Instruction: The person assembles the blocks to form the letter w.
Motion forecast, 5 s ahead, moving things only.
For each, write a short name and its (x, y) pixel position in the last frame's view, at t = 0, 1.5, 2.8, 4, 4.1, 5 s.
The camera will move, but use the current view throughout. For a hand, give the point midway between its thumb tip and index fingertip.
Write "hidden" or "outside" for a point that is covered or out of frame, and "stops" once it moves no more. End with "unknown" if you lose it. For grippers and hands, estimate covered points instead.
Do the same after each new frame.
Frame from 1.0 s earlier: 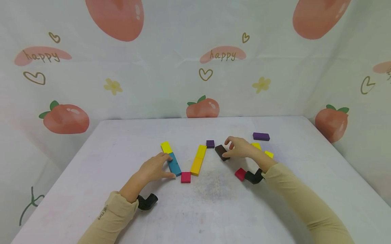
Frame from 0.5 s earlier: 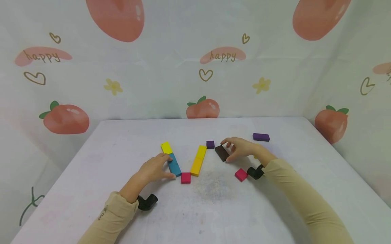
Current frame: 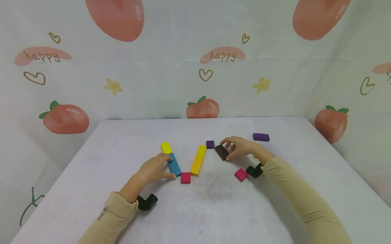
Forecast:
short yellow rectangular block: (257, 150) (257, 150) (257, 150) (240, 153) (239, 153) (234, 158)
right hand: (222, 153) (229, 150) (252, 151) (238, 154) (237, 155) (230, 160)

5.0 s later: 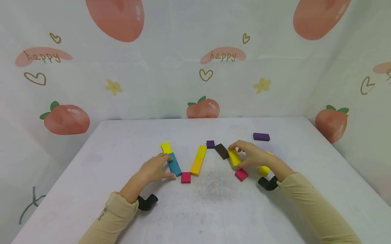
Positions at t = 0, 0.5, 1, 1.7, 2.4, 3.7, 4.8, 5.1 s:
right hand: (230, 160) (230, 161) (230, 164) (230, 164) (233, 164) (234, 162) (243, 178) unknown

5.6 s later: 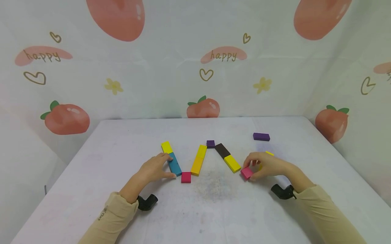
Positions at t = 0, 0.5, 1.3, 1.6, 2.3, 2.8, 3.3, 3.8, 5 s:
long yellow rectangular block: (268, 155) (268, 155) (268, 155) (268, 155) (268, 155) (268, 155) (268, 155) (266, 163) (262, 159)
right hand: (247, 175) (248, 173) (247, 173) (247, 174) (246, 174) (249, 169) (259, 160) (262, 162) (256, 159)

